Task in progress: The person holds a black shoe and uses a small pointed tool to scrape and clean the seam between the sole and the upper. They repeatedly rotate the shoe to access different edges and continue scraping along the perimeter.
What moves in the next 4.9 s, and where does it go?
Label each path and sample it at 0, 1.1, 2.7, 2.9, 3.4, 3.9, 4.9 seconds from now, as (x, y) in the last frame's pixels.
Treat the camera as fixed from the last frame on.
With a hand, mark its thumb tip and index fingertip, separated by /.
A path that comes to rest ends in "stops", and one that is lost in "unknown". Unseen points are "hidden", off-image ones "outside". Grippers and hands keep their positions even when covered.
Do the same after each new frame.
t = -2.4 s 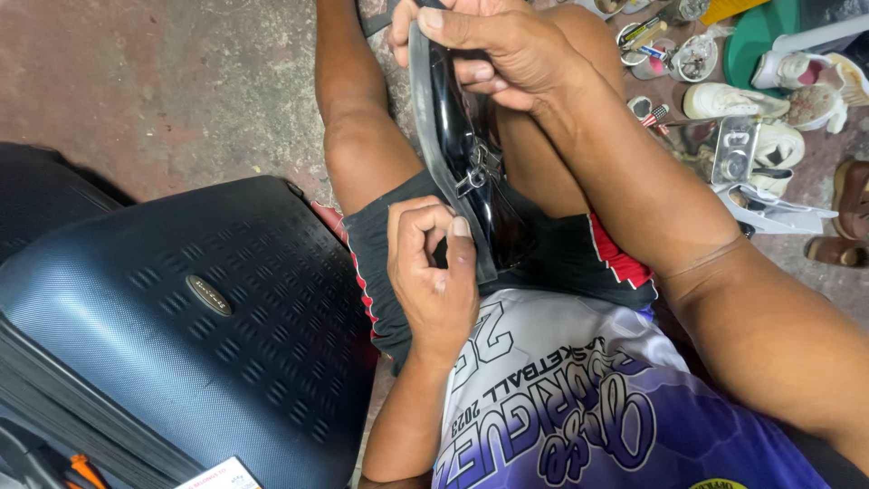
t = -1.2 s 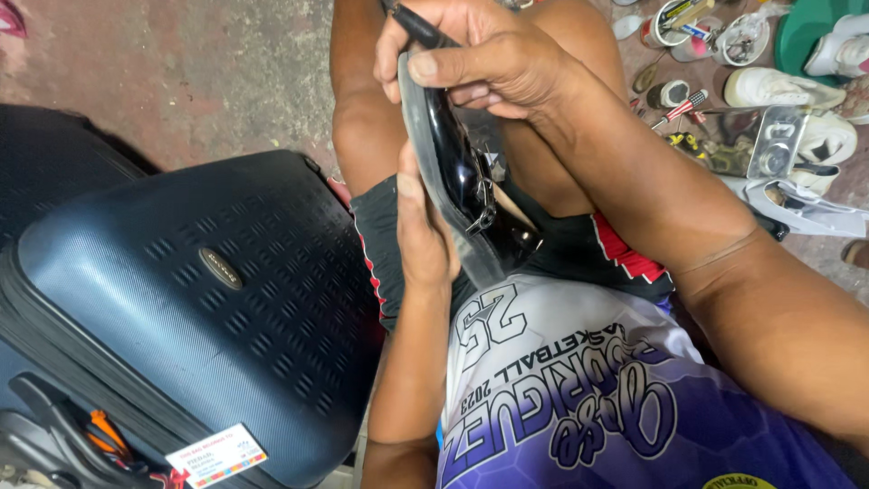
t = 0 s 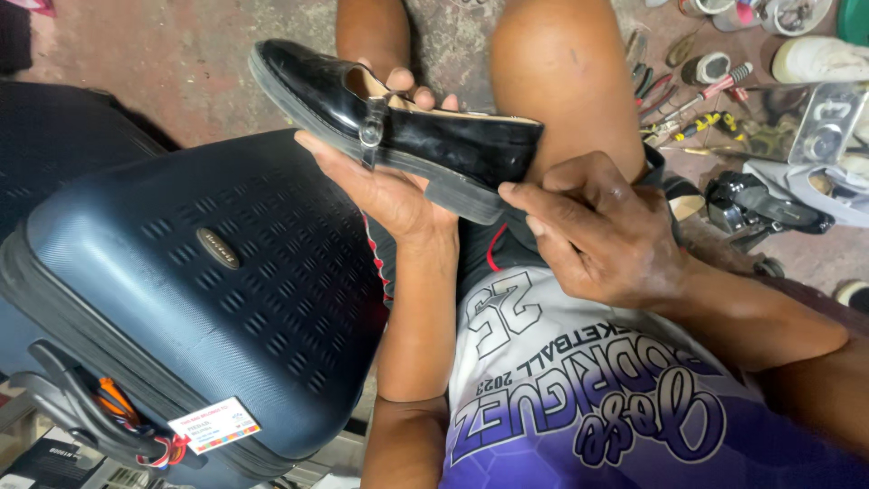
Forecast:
black patent strap shoe: (394, 129) (363, 141) (359, 121) (361, 114) (359, 105) (376, 134) (398, 156)
black-handled pointed tool: hidden (623, 121) hidden hidden (626, 160) (583, 132) (491, 73)
left hand: (296, 149)/(361, 72) (316, 118)/(374, 78) (329, 107)/(379, 96) (334, 107)/(380, 98) (335, 100)/(374, 98) (347, 106)/(375, 104) (393, 132)/(381, 150)
right hand: (543, 218)/(516, 191) (631, 145)/(625, 113) (713, 56)/(711, 66) (708, 91)/(693, 78) (619, 158)/(614, 158) (588, 160)/(582, 163) (473, 86)/(474, 81)

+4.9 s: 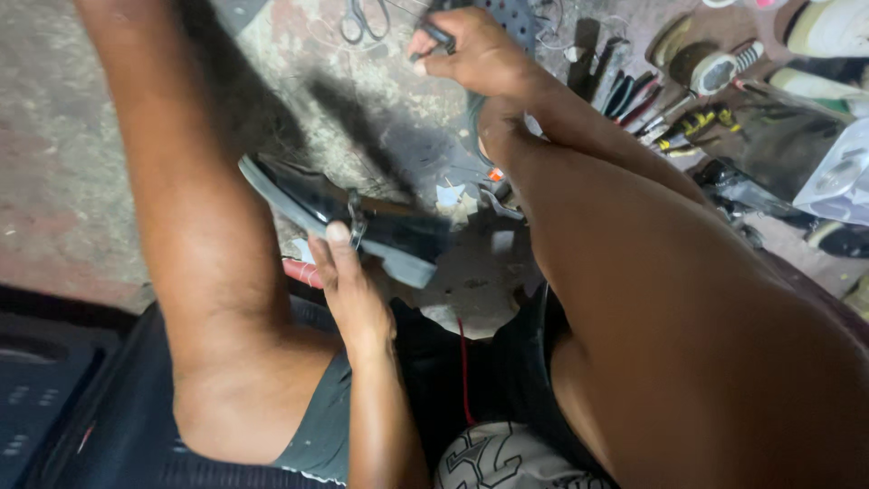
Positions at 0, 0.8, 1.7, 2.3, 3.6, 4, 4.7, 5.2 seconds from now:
black patent strap shoe: (346, 220) (337, 135) stops
black-handled pointed tool: (436, 35) (479, 99) (451, 149) (443, 136) outside outside outside (769, 16)
small grey scrap: hidden (456, 159) (410, 171) (402, 152) (473, 170) (479, 176) (485, 174) (486, 175)
left hand: (334, 238)/(322, 226) (459, 171)/(454, 146) (389, 176)/(394, 143) (404, 164)/(391, 145) (460, 162)/(458, 139) (464, 164)/(463, 139) (475, 164)/(470, 139) (477, 164)/(471, 140)
right hand: (415, 70)/(413, 52) (466, 168)/(465, 135) (483, 159)/(446, 142) (479, 152)/(438, 142) (750, 2)/outside outside (767, 1)/outside unknown

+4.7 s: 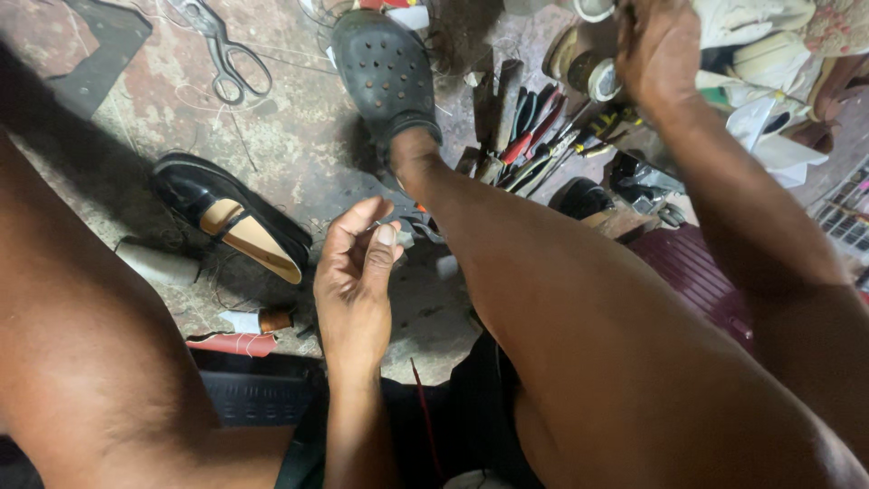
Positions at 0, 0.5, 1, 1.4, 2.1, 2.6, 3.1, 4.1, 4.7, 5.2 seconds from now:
black patent strap shoe: (231, 216) (231, 216) (231, 216) (231, 216) (222, 228) (184, 223) hidden outside outside outside
black-handled pointed tool: (642, 27) (648, 44) stops
wooden-handled awl: hidden hidden hidden (428, 169) (430, 107) (626, 181) outside outside outside outside
small grey scrap: (401, 238) (402, 238) (401, 239) (385, 223) hidden hidden hidden hidden hidden hidden
left hand: (386, 231)/(378, 202) (389, 230)/(379, 203) (391, 231)/(376, 197) (390, 225)/(389, 202) (302, 229)/(271, 255) (237, 220)/(235, 233) outside outside outside outside

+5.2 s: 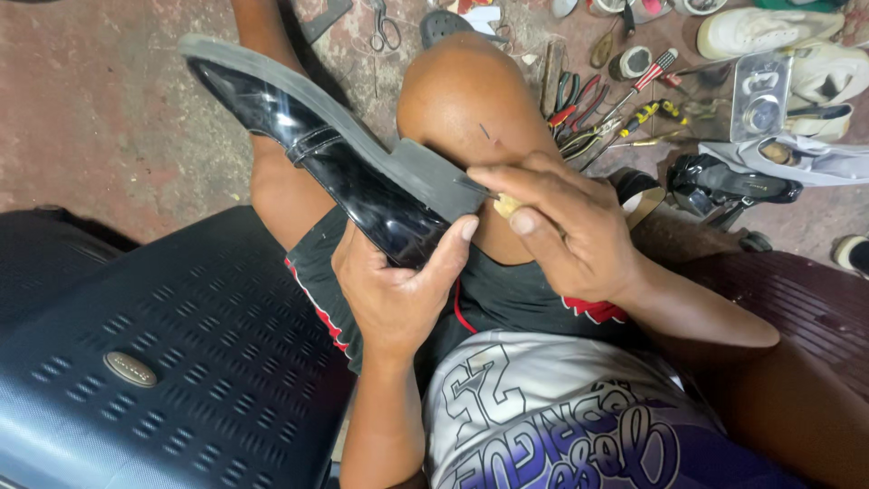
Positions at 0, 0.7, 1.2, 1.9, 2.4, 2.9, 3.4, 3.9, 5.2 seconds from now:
black patent strap shoe: (333, 152) (330, 153) (330, 157) (326, 160) (323, 161) (324, 161) (328, 161) (338, 158) (344, 165)
wooden-handled awl: (509, 208) (476, 218) (474, 221) (470, 229) (465, 231) (468, 231) (470, 229) stops
left hand: (470, 218)/(428, 192) (469, 226)/(431, 201) (471, 230)/(433, 208) (466, 234)/(433, 216) (464, 234)/(433, 215) (465, 234)/(441, 221) (466, 232)/(443, 220) (470, 226)/(449, 213) (477, 227)/(454, 211)
right hand: (512, 214)/(483, 174) (521, 238)/(488, 214) (519, 249)/(487, 221) (517, 255)/(486, 227) (512, 260)/(481, 231) (518, 264)/(483, 234) (520, 268)/(487, 235) (515, 259)/(487, 226) (516, 261)/(487, 226)

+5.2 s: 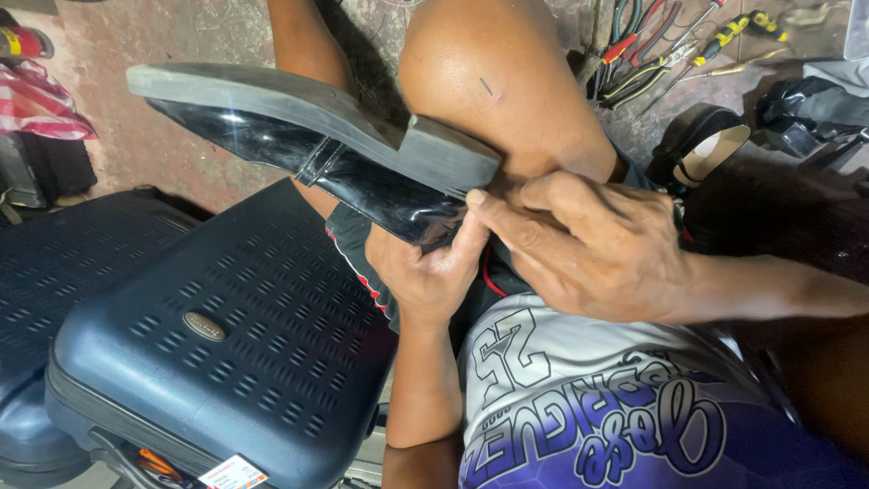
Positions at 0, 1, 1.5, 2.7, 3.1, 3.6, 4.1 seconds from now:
black patent strap shoe: (323, 147) (328, 152) (330, 154) (339, 147) stops
wooden-handled awl: (466, 197) (472, 196) (467, 194) (455, 180) (469, 187) (461, 183) (450, 181)
left hand: (484, 198)/(457, 184) (492, 195)/(470, 182) (491, 199)/(464, 182) (500, 203)/(469, 199) (506, 206)/(476, 198) (493, 205)/(469, 196) (495, 207)/(468, 198)
right hand: (524, 234)/(484, 199) (512, 222)/(493, 196) (506, 223)/(484, 198) (502, 214)/(471, 183) (506, 223)/(486, 185) (496, 216)/(475, 185) (485, 211)/(464, 184)

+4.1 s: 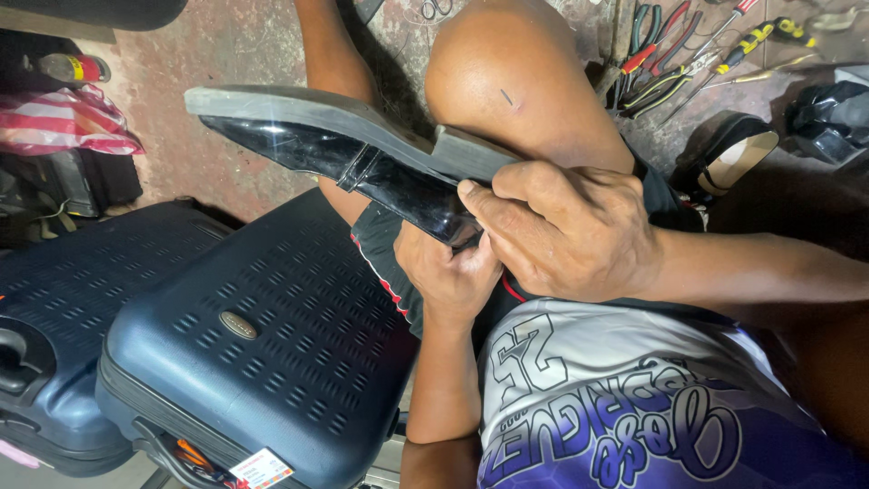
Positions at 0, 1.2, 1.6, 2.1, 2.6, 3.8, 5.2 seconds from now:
black patent strap shoe: (360, 155) (356, 149) (365, 153) (443, 158) (494, 187) (482, 234) (352, 155)
wooden-handled awl: (456, 182) (526, 180) (567, 98) (614, 92) (581, 71) (438, 72) (532, 239)
left hand: (503, 209)/(476, 199) (506, 202)/(483, 195) (530, 213)/(493, 192) (504, 230)/(492, 219) (466, 196)/(446, 185) (384, 234)/(433, 152) (303, 169)/(233, 154)
right hand: (490, 210)/(470, 184) (503, 182)/(473, 154) (568, 114)/(552, 91) (569, 130)/(581, 65) (526, 135)/(544, 59) (448, 146)/(423, 109) (525, 243)/(510, 216)

